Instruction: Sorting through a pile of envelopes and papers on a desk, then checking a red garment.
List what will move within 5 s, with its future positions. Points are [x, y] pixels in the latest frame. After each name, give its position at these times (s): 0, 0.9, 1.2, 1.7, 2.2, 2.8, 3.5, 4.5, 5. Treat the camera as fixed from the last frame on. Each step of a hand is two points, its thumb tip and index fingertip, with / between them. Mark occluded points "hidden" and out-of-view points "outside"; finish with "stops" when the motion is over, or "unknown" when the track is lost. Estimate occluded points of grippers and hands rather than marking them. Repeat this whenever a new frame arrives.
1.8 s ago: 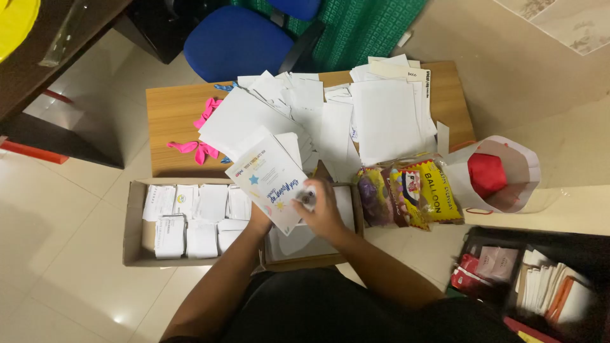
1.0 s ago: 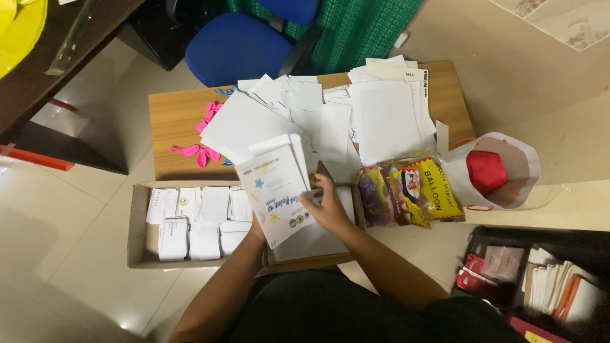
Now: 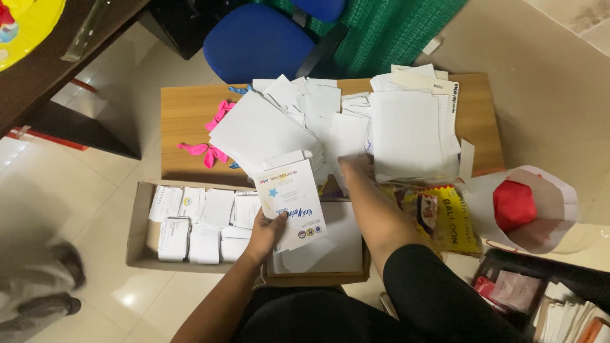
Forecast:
stack of white envelopes and cards: [291, 202] [302, 195] [289, 205] [278, 215] [280, 222] [277, 215] [282, 214] [284, 214] [282, 201]
white envelope: hidden [358, 167] [349, 160] [347, 159] [343, 161] [360, 157] hidden hidden hidden
left hand: [286, 214]/[285, 203] [302, 214]/[296, 202] [287, 219]/[281, 207] [279, 230]/[273, 218] [279, 235]/[275, 223] [277, 230]/[271, 216] [284, 227]/[274, 213] [285, 225]/[275, 209] [280, 217]/[279, 204]
right hand: [340, 155]/[364, 161] [313, 220]/[321, 206] [347, 171]/[361, 159] [352, 175]/[375, 156] [342, 182]/[371, 160] [362, 161]/[368, 153] [342, 175]/[367, 161] [326, 202]/[333, 200] [294, 230]/[305, 224]

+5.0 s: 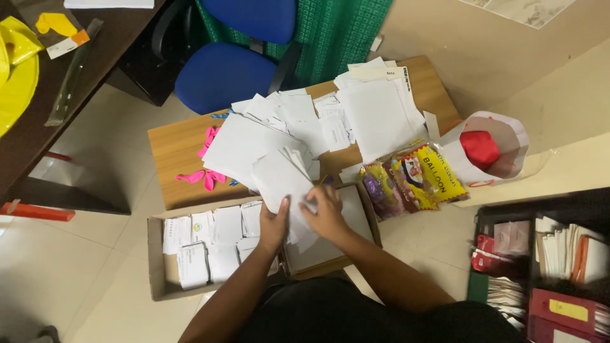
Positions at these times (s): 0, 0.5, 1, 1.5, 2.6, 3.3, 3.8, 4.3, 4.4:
stack of white envelopes and cards: [284, 187] [302, 193] [332, 180] [327, 209] [319, 218] [311, 219] [312, 216] [307, 222] [307, 222]
stack of white paper sheets: [246, 151] [246, 151] [246, 151] [246, 151] [246, 151] [246, 151] [246, 151] [246, 151] [257, 159]
left hand: [285, 200]/[281, 191] [299, 207]/[295, 196] [333, 217]/[313, 200] [316, 232]/[307, 218] [300, 234]/[294, 228] [306, 256]/[294, 230] [306, 253]/[298, 235] [284, 239]/[281, 230] [275, 240]/[274, 232]
right hand: [300, 209]/[309, 203] [320, 194]/[321, 188] [355, 192]/[338, 186] [369, 221]/[364, 205] [350, 216]/[350, 207] [337, 209]/[346, 197] [339, 215]/[348, 196] [306, 192]/[302, 184] [294, 182]/[293, 173]

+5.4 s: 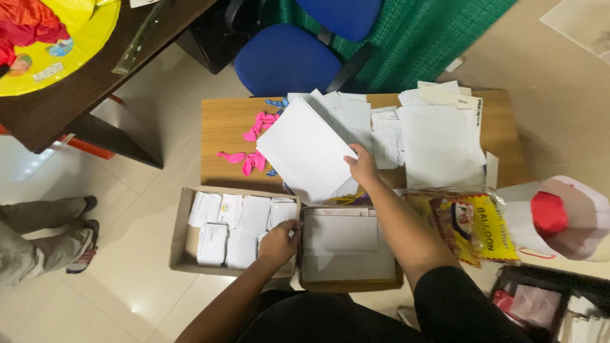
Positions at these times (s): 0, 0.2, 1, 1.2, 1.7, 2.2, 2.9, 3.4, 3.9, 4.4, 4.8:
stack of white paper sheets: [305, 151] [324, 142] [372, 187] [364, 194] [361, 202] [385, 216] [399, 217] [404, 214] [383, 223] [374, 202] [367, 203]
left hand: [298, 233]/[300, 225] [312, 230]/[313, 222] [329, 198]/[304, 201] [329, 209]/[335, 207] [350, 210]/[352, 204] [351, 216]/[365, 223] [360, 227]/[364, 223] [351, 220]/[357, 214] [368, 234]/[363, 215] [352, 217]/[341, 190] [336, 216]/[330, 203]
right hand: [345, 157]/[351, 147] [366, 166]/[369, 156] [407, 230]/[407, 215] [401, 234]/[399, 223] [394, 236]/[392, 220] [411, 228]/[405, 212] [435, 230]/[437, 216] [447, 234]/[447, 216] [417, 240]/[431, 206] [412, 216]/[424, 179] [392, 217]/[395, 204]

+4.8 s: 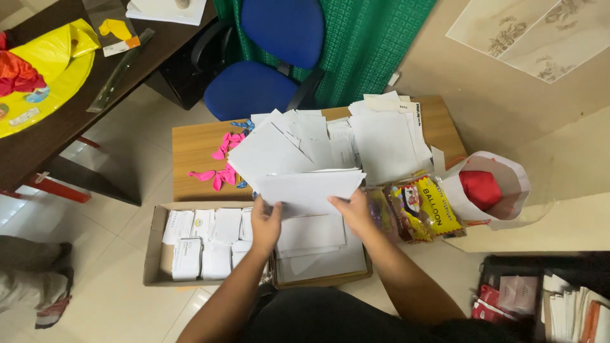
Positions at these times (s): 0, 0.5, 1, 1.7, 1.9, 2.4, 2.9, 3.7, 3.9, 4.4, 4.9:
stack of white paper sheets: [310, 191] [314, 213] [317, 214] [324, 208] [322, 210] [316, 203] [301, 189] [189, 184] [183, 179] [190, 178] [186, 185]
thin stack of white paper sheets: [267, 152] [267, 152] [267, 152] [267, 152] [267, 152] [267, 152] [267, 152] [267, 152] [158, 120] [171, 121] [180, 121]
left hand: [279, 202]/[274, 192] [289, 225]/[291, 221] [308, 211]/[308, 181] [287, 218]/[283, 207] [285, 226]/[283, 217] [278, 206]/[253, 182] [279, 210]/[273, 194] [172, 211]/[162, 192] [167, 205]/[158, 186] [172, 204]/[159, 185] [171, 212]/[162, 194]
right hand: [329, 197]/[331, 186] [332, 218]/[335, 206] [338, 215]/[341, 208] [353, 219]/[354, 209] [348, 221]/[349, 214] [358, 204]/[363, 204] [341, 184]/[338, 171] [283, 182]/[293, 157] [286, 186]/[293, 153] [285, 186]/[297, 163] [297, 169]/[300, 163]

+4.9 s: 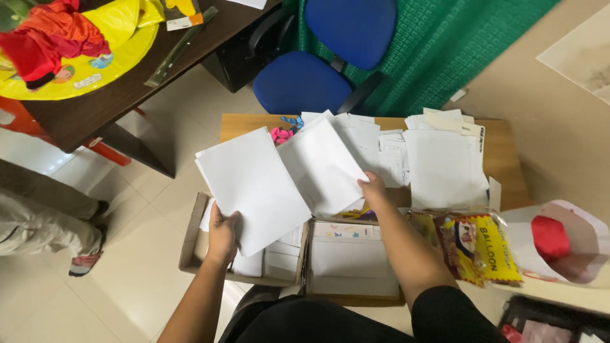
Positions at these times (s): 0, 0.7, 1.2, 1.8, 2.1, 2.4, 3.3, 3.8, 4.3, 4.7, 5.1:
stack of white paper sheets: [254, 189] [271, 184] [244, 196] [253, 191] [273, 193] [289, 199] [330, 204] [371, 219] [403, 254] [401, 258] [375, 228]
thin stack of white paper sheets: [324, 166] [330, 165] [320, 170] [366, 176] [380, 212] [401, 194] hidden hidden hidden hidden hidden
left hand: [238, 215]/[230, 195] [256, 207]/[247, 188] [231, 220]/[220, 203] [241, 215]/[233, 196] [258, 214]/[254, 196] [271, 219]/[267, 196] [289, 201]/[301, 194] [333, 219]/[337, 205] [372, 252]/[368, 236] [375, 264]/[371, 248] [356, 252]/[353, 243]
right hand: [357, 182]/[360, 175] [357, 181]/[362, 173] [340, 181]/[359, 164] [381, 191]/[389, 177] [393, 232]/[397, 222] [407, 233]/[409, 219] [352, 236]/[363, 211] [372, 255]/[385, 235] [419, 267]/[435, 253] [424, 266]/[433, 251] [414, 253]/[424, 243]

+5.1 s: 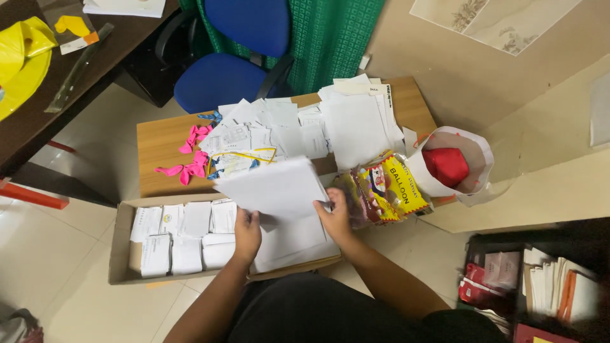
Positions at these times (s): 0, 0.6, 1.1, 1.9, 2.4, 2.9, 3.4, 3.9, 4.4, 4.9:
stack of white paper sheets: [274, 189] [298, 192] [296, 209] [291, 223] [289, 222] stops
left hand: [258, 214]/[256, 207] [246, 207]/[253, 202] [259, 220]/[256, 208] [249, 234]/[245, 221] [262, 236]/[242, 223] [276, 243]/[280, 221] [269, 254]/[277, 227] [276, 251]/[281, 225] [340, 231]/[348, 219] [368, 218]/[380, 205]
right hand: [314, 203]/[322, 192] [337, 202]/[341, 184] [329, 208]/[334, 197] [330, 220]/[333, 208] [322, 221]/[331, 206] [307, 238]/[298, 212] [304, 244]/[297, 216] [307, 228]/[307, 208] [407, 213]/[411, 205] [412, 211]/[423, 197]

